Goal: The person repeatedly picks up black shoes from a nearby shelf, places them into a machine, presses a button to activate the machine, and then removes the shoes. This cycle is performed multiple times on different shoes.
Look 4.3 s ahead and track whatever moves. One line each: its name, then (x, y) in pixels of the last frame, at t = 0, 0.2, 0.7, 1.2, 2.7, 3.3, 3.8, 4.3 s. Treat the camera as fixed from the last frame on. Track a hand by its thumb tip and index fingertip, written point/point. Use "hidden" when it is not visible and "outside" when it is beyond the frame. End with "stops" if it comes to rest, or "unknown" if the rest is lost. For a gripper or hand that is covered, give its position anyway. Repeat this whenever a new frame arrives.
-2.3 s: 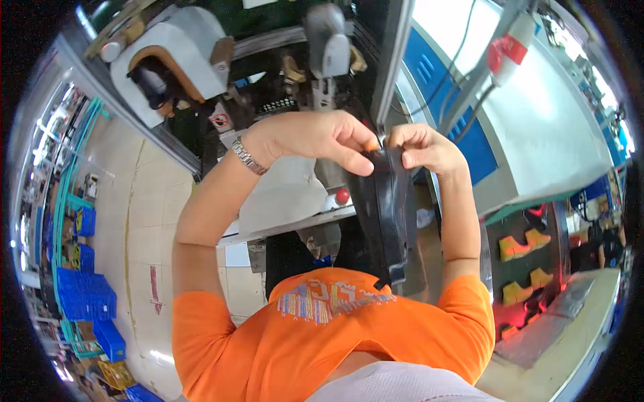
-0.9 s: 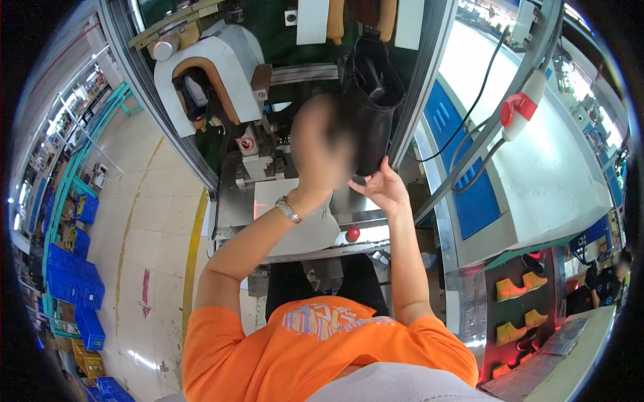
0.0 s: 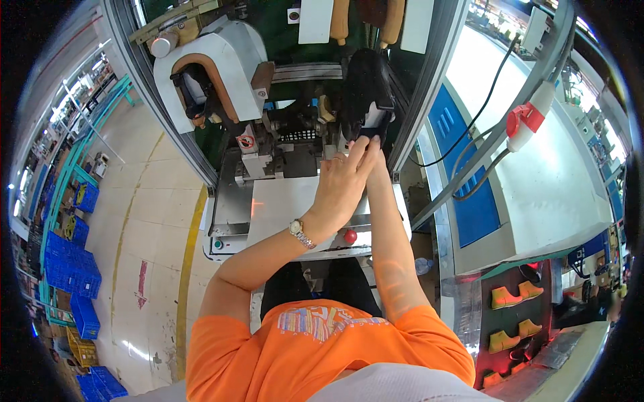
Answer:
black leather ankle boot: (367, 95) (371, 97) (373, 95) (357, 93) (363, 79) stops
black leather ankle boot: (196, 95) (196, 95) (196, 95) (196, 95) (196, 95) (196, 95) (183, 26) hidden
left hand: (356, 176)/(375, 142) (360, 178)/(378, 142) (354, 175)/(371, 142) (353, 178)/(368, 143) (359, 130)/(367, 99) (214, 174)/(215, 167) (171, 180)/(165, 169) (155, 171)/(170, 152)
right hand: (363, 137)/(355, 139) (367, 138)/(357, 138) (390, 175)/(396, 172) (391, 234)/(406, 227) (414, 227)/(415, 230) (234, 111)/(233, 90) (180, 72)/(185, 66) unknown

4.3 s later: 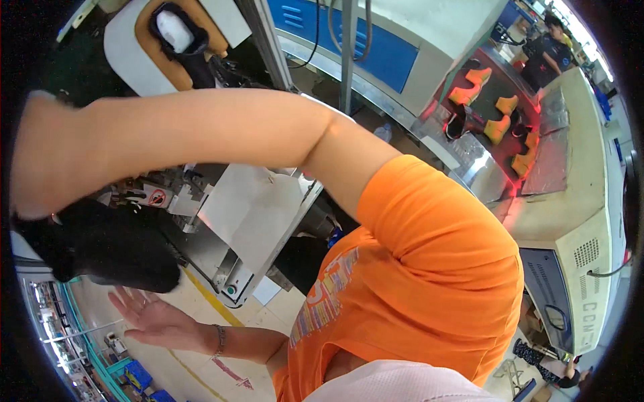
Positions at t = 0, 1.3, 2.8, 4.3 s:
black leather ankle boot: (461, 123) (461, 123) (341, 170) (98, 206)
left hand: (129, 316)/(120, 288) (347, 183)/(353, 182) (287, 137)/(302, 130) (69, 213)/(72, 205)

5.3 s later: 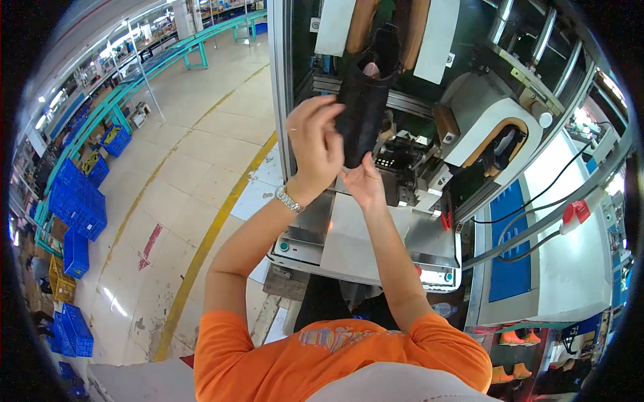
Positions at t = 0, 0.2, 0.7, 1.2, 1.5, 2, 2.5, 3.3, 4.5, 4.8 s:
black leather ankle boot: (498, 153) (498, 153) (498, 153) (498, 153) (498, 153) (498, 153) (498, 153) (498, 153) (482, 324) (490, 363)
left hand: (335, 125)/(340, 106) (370, 103)/(382, 77) (353, 149)/(367, 119) (357, 151)/(367, 120) (360, 153)/(369, 123) (358, 151)/(366, 120) (356, 148)/(365, 120) (462, 239)/(473, 207) (471, 304)/(473, 306) (417, 315)/(415, 320)
right hand: (371, 154)/(361, 141) (370, 153)/(364, 142) (365, 138)/(357, 133) (369, 140)/(360, 136) (368, 141)/(359, 138) (292, 259)/(286, 250) (295, 259)/(289, 247) (525, 200)/(531, 194) (478, 346)/(482, 334) (499, 366)/(498, 368)

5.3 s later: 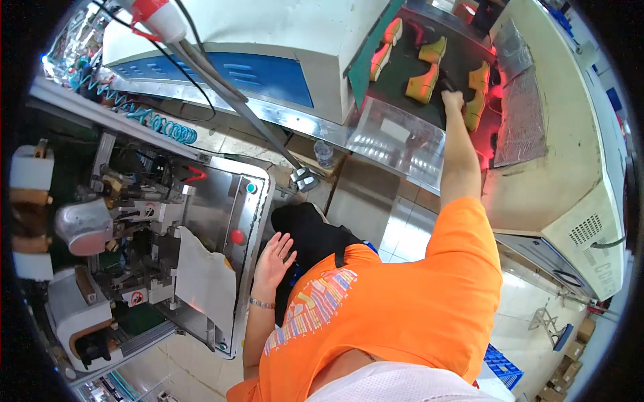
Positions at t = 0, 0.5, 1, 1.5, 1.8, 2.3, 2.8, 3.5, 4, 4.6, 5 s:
black leather ankle boot: (447, 88) (437, 87) (453, 90) (187, 259) (171, 282) (156, 244) (103, 223) (108, 211) (89, 221) (94, 209) (97, 205)
left hand: (273, 242)/(279, 233) (280, 252)/(284, 245) (302, 233)/(305, 225) (210, 252)/(204, 220) (224, 271)/(182, 251) (132, 252)/(142, 233) (74, 262)/(74, 248) (95, 250)/(89, 250) (141, 257)/(101, 248) (148, 240)/(120, 228) (151, 242)/(128, 232)
right hand: (442, 88)/(454, 94) (447, 115)/(447, 115) (463, 96)/(461, 91) (284, 240)/(249, 212) (179, 211)/(168, 212) (146, 189)/(141, 202) (74, 184)/(76, 186) (128, 180)/(129, 196) (146, 198)/(143, 202) (150, 210)/(153, 210) (148, 214)/(156, 213)

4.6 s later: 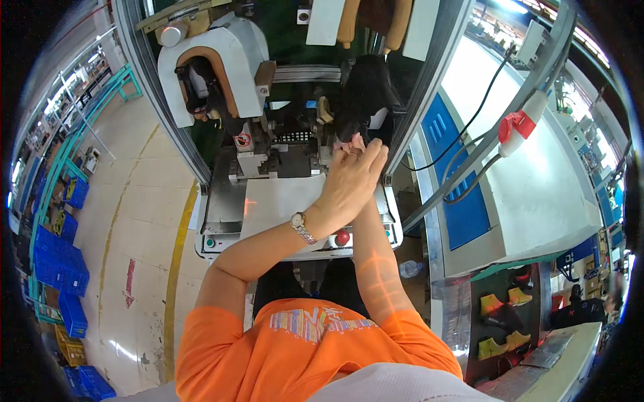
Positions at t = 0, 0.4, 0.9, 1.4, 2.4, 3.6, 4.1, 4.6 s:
black leather ankle boot: (205, 90) (205, 90) (205, 90) (205, 90) (205, 90) (182, 68) (369, 195) (530, 299)
black leather ankle boot: (365, 98) (364, 99) (362, 101) (367, 102) (363, 80) (365, 87) stops
left hand: (368, 173)/(380, 146) (365, 176)/(374, 152) (359, 178)/(372, 150) (355, 185)/(372, 167) (353, 142)/(366, 126) (153, 62)/(149, 67) (376, 191)/(369, 184) (441, 277)/(455, 269)
right hand: (353, 151)/(349, 152) (344, 147)/(342, 153) (366, 155)/(364, 149) (383, 234)/(402, 218) (398, 227)/(408, 225) (403, 231)/(413, 227) (331, 247)/(392, 216) (537, 312)/(539, 305)

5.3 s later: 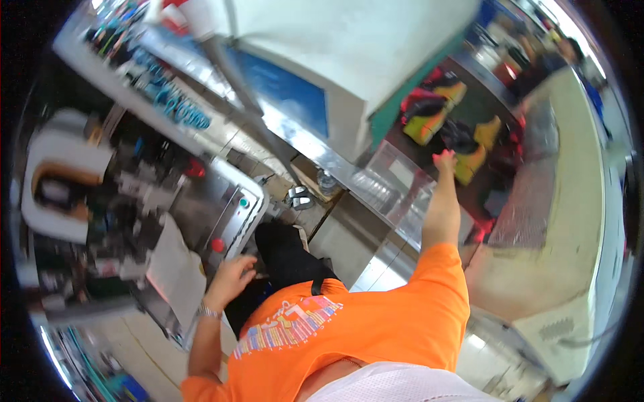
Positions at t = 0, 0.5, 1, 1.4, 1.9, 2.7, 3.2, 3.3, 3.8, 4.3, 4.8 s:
black leather ankle boot: (458, 136) (471, 139) (374, 207) (174, 228) (164, 242) (150, 281) (75, 251) (76, 249) (76, 225) (73, 240) (70, 238)
left hand: (253, 271)/(254, 259) (270, 214)/(270, 210) (267, 258)/(268, 251) (126, 254)/(151, 228) (113, 270)/(126, 255) (109, 313)/(109, 303) (50, 291)/(49, 286) (51, 286)/(51, 282) (48, 266)/(46, 262) (70, 307)/(61, 310) (82, 311)/(69, 304)
right hand: (436, 156)/(444, 154) (492, 127)/(499, 122) (432, 159)/(419, 137) (251, 297)/(248, 295) (216, 213)/(211, 212) (99, 284)/(100, 284) (46, 259)/(47, 258) (47, 257)/(47, 256) (49, 222)/(44, 218) (93, 245)/(94, 241) (98, 249)/(97, 251)

